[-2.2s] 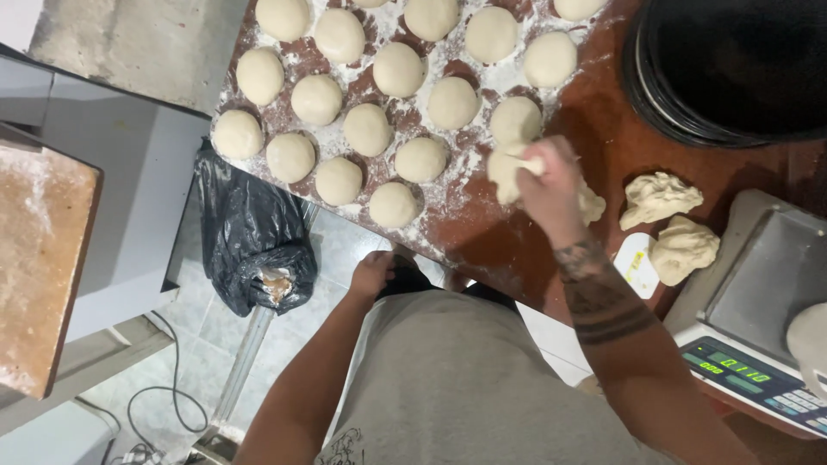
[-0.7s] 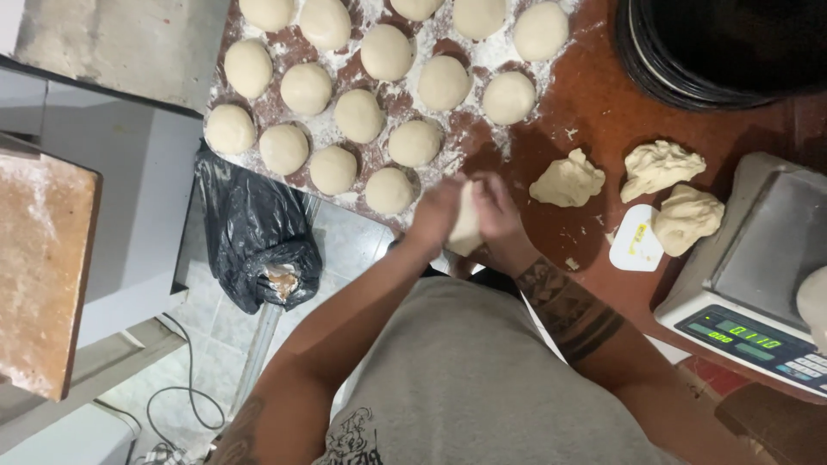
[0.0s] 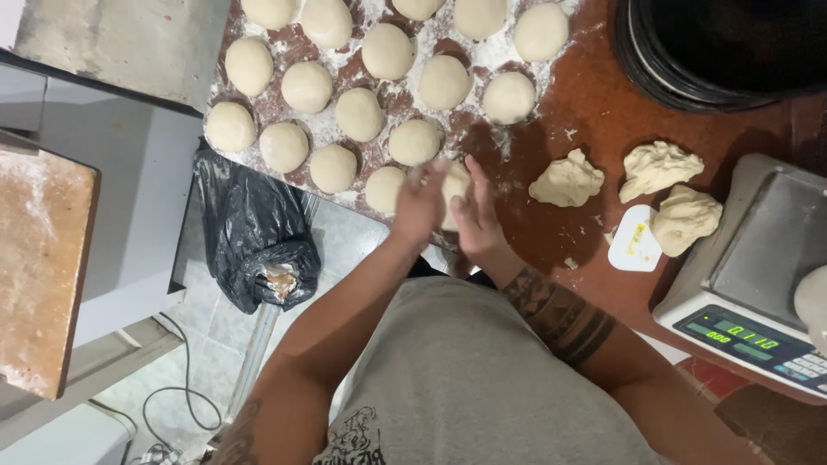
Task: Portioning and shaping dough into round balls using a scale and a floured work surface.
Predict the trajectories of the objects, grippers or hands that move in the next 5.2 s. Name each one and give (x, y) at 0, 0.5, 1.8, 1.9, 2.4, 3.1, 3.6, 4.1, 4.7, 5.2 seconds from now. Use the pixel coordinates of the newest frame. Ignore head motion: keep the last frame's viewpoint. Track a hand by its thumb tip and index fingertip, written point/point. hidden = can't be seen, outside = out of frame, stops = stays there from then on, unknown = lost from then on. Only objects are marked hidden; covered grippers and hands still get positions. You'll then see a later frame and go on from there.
pale dough portion: (454, 195) (488, 207) (469, 210) (476, 204) (472, 195) (470, 204) (491, 208) (472, 197) stops
left hand: (445, 164)/(443, 168) (449, 186)/(448, 196) (464, 182)/(464, 196) (468, 186)/(462, 196) (466, 179)/(462, 188) (451, 179)/(448, 178) (466, 185)/(456, 197) (465, 172)/(465, 181) (461, 166)/(467, 190) (456, 172)/(462, 195)
right hand: (452, 194)/(461, 160) (474, 211)/(483, 215) (479, 179)/(470, 187) (470, 197)/(482, 178) (495, 178)/(482, 159) (467, 171)/(466, 172) (473, 199)/(481, 199) (467, 179)/(468, 172) (480, 187)/(478, 170) (507, 170)/(491, 159)

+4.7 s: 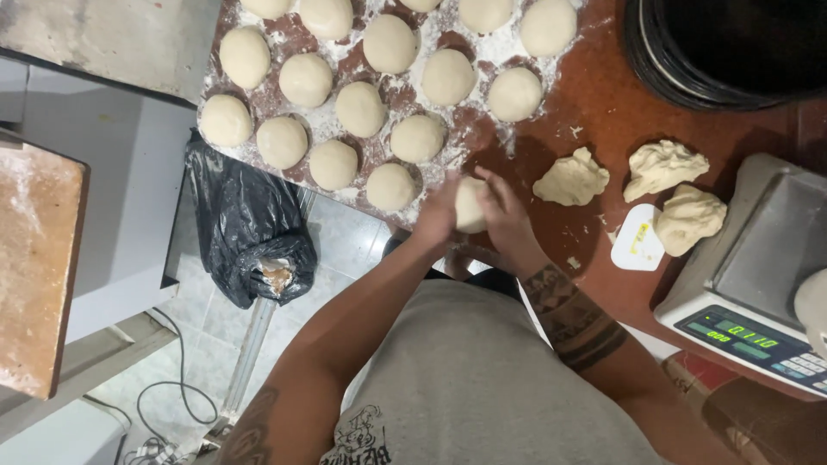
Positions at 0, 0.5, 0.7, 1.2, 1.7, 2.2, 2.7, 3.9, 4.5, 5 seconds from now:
pale dough portion: (472, 204) (471, 205) (478, 212) (463, 220) (471, 239) (473, 232) (477, 205) (476, 246) (462, 231) (458, 212)
left hand: (466, 171)/(470, 195) (461, 178)/(465, 199) (478, 176)/(481, 200) (453, 182)/(470, 194) (467, 185)/(460, 199) (475, 186)/(472, 190) (452, 166)/(479, 174) (448, 189)/(463, 209) (458, 187)/(467, 198) (446, 177)/(467, 181)
right hand: (483, 191)/(481, 174) (512, 175)/(495, 163) (489, 186)/(483, 181) (469, 211)/(473, 198) (476, 213)/(481, 222) (472, 206)/(478, 220) (479, 189)/(490, 189) (463, 227)/(480, 236) (458, 221)/(474, 220) (447, 216)/(464, 210)

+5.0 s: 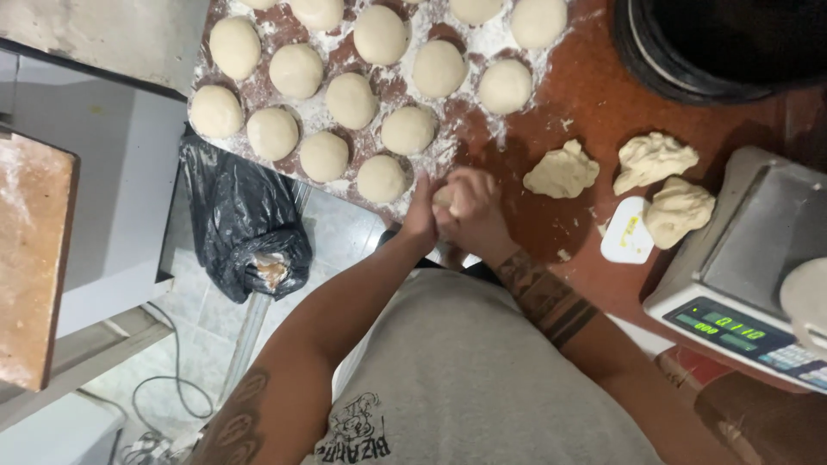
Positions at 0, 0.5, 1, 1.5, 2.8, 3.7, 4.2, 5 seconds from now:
pale dough portion: (447, 201) (448, 217) (447, 204) (449, 194) (449, 216) (462, 218) (461, 165) (461, 135)
left hand: (434, 165)/(456, 171) (442, 176)/(462, 177) (432, 159)/(458, 173) (414, 166)/(451, 165) (437, 166)/(465, 177) (448, 171)/(444, 182) (443, 173)/(435, 153) (416, 205)/(415, 196)
right hand: (436, 206)/(453, 200) (437, 212)/(450, 203) (452, 191)/(454, 193) (446, 191)/(452, 186) (438, 208)/(456, 195) (462, 204)/(467, 202) (456, 168)/(479, 138) (442, 149)/(447, 122)

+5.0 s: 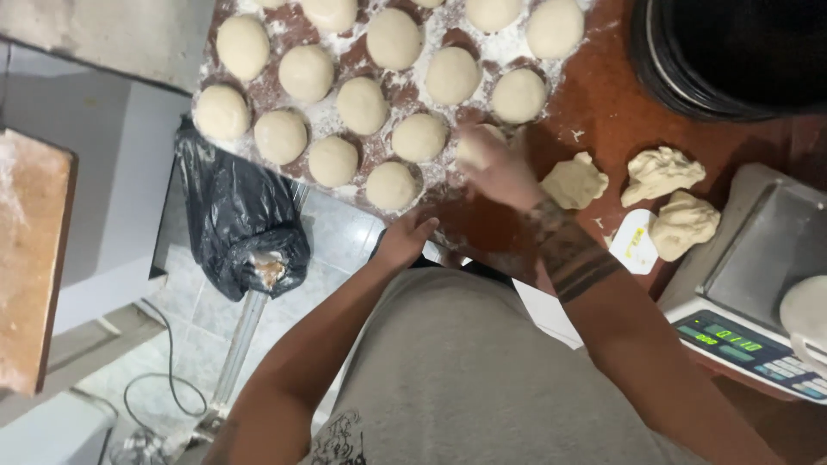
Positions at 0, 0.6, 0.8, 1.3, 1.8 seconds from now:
lumpy pale dough piece: (575, 182) (577, 171) (596, 172) (535, 215) (438, 187)
left hand: (435, 218)/(432, 207) (445, 224)/(442, 216) (444, 220)/(441, 214) (432, 238)/(429, 234) (405, 256)/(408, 254)
right hand: (462, 163)/(468, 136) (574, 171)/(588, 154) (602, 166)/(618, 156) (540, 225)/(545, 208) (442, 206)/(445, 191)

